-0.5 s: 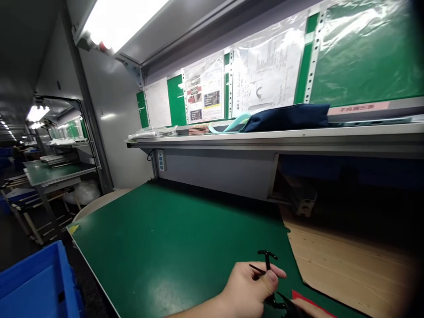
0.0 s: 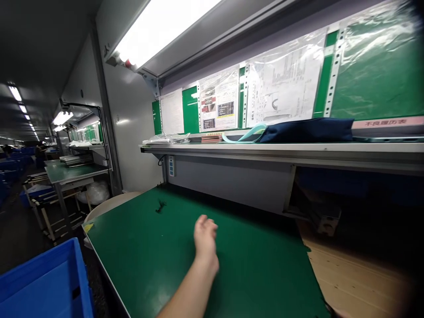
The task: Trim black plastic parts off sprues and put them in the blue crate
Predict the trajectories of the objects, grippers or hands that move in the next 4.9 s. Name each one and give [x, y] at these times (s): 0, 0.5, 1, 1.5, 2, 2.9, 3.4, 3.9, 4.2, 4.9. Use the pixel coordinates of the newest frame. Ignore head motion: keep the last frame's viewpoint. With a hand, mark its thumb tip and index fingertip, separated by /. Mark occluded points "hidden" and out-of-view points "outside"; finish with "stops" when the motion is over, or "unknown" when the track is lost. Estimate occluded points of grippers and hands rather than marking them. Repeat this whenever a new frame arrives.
curved black plastic part: hidden outside [287, 302] outside outside outside outside outside outside outside
left hand: [215, 218]/[214, 216] outside [295, 296]/[291, 282] outside outside outside outside unknown

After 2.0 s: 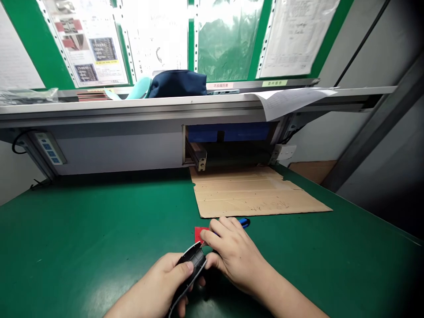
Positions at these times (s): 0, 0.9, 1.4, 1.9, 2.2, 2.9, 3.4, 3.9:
blue utility knife: [240, 224] [226, 244] [218, 255] [231, 234] [234, 231] [237, 230] [241, 239] [235, 234]
curved black plastic part: [187, 273] [192, 274] [197, 266] [186, 259] [180, 255] [181, 254] [190, 254] [187, 250]
curved black plastic part: hidden hidden hidden hidden [193, 261] [193, 263] [201, 268] [198, 265]
left hand: [196, 259]/[201, 273] [198, 263]/[196, 286] [194, 263]/[195, 281] unknown
right hand: [204, 264]/[207, 246] [209, 262]/[214, 264] [209, 258]/[210, 265] [200, 264]/[200, 240] [202, 264]/[200, 241] [193, 252]/[208, 249] [198, 268]/[220, 268] [210, 233]/[222, 244]

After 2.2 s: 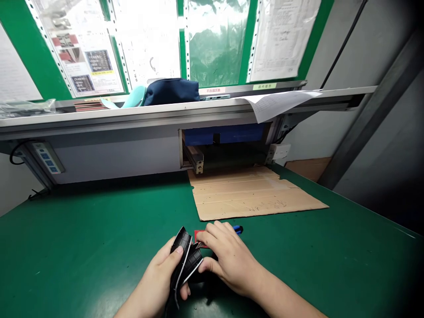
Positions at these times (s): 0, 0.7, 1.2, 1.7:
blue utility knife: [232, 231] [235, 231] [239, 239] [233, 234]
curved black plastic part: [179, 258] [180, 257] [188, 257] [185, 252]
curved black plastic part: [192, 263] [192, 266] [200, 269] [196, 267]
left hand: [184, 242]/[190, 241] [186, 246]/[184, 237] [192, 251]/[195, 261] [187, 247]/[193, 253]
right hand: [201, 266]/[199, 243] [192, 255]/[207, 251] [197, 270]/[219, 269] [208, 235]/[221, 245]

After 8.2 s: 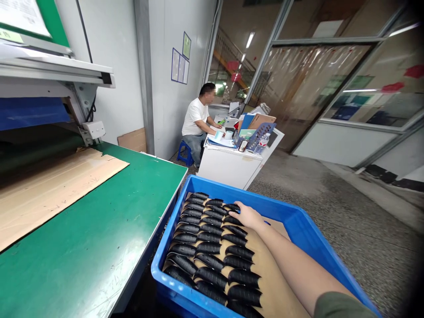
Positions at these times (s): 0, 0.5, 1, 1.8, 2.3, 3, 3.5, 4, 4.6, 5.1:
blue utility knife: hidden [245, 220] [160, 228] outside outside hidden hidden outside outside outside
curved black plastic part: [232, 220] [224, 214] hidden hidden hidden hidden hidden hidden hidden hidden
right hand: [232, 211]/[235, 206] [218, 212]/[221, 208] [148, 231]/[145, 225] unknown

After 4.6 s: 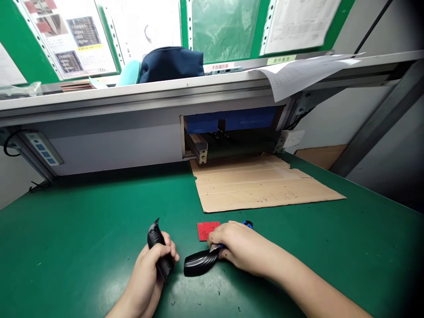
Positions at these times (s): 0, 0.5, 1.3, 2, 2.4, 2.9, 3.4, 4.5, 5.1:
blue utility knife: [229, 239] [220, 250] [232, 235] [235, 232] [238, 232] [240, 231] [202, 242] [227, 255] [226, 255]
curved black plastic part: [160, 250] [181, 262] [170, 268] [168, 264] [166, 267] [158, 259] [166, 270] [159, 259] [170, 265]
curved black plastic part: [201, 261] [196, 259] [179, 238] [178, 238] [178, 242] [178, 246] [181, 249] [175, 242] [187, 230]
left hand: [170, 243]/[170, 241] [201, 267]/[203, 257] [171, 238]/[172, 225] [174, 240]/[170, 224] [174, 245]/[170, 228] [175, 249]/[171, 231] [174, 249]/[170, 230] [172, 247]/[166, 227] [164, 233]/[169, 221]
right hand: [227, 255]/[217, 255] [203, 246]/[192, 240] [197, 261]/[195, 247] [195, 252]/[198, 238] [194, 244]/[205, 246] [195, 246]/[210, 252] [206, 269]/[199, 250] [205, 254]/[208, 254] [205, 251]/[200, 248]

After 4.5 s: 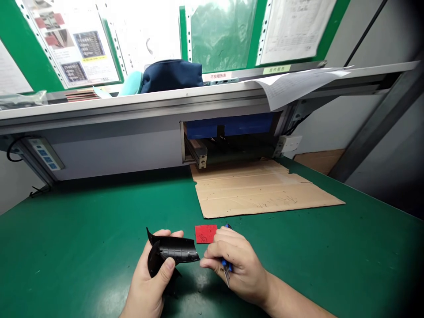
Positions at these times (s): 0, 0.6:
curved black plastic part: [159, 266] [170, 271]
curved black plastic part: [175, 248] [186, 236]
left hand: [172, 253]/[166, 233] [164, 239]/[169, 227]
right hand: [204, 260]/[208, 260] [205, 257]/[199, 255]

